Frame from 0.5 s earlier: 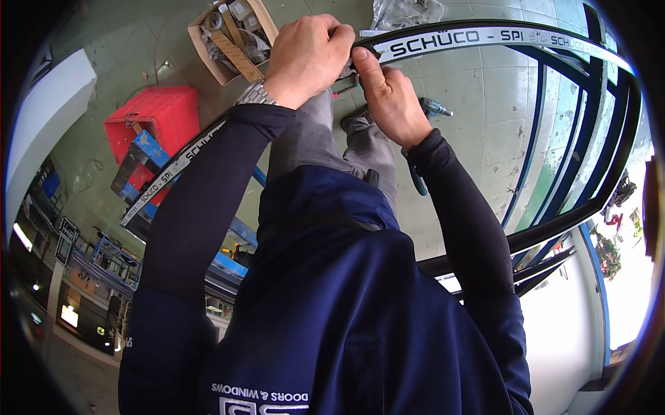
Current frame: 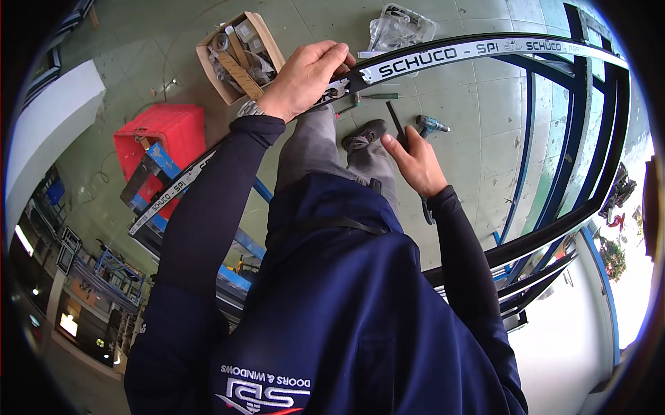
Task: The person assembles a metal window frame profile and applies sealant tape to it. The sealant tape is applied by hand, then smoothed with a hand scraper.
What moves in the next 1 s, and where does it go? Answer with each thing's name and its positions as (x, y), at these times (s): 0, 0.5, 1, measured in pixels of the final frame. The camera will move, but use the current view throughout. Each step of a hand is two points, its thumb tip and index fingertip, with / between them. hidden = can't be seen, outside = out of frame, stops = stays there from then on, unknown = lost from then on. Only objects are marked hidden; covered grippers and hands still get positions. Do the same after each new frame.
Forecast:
long metal scraper with teal handle: (412, 163) (443, 192) (439, 224)
left hand: (345, 47)/(352, 64) (321, 57)/(330, 72) (329, 58)/(310, 87)
right hand: (381, 136)/(403, 151) (451, 154)/(447, 166) (438, 212)/(436, 214)

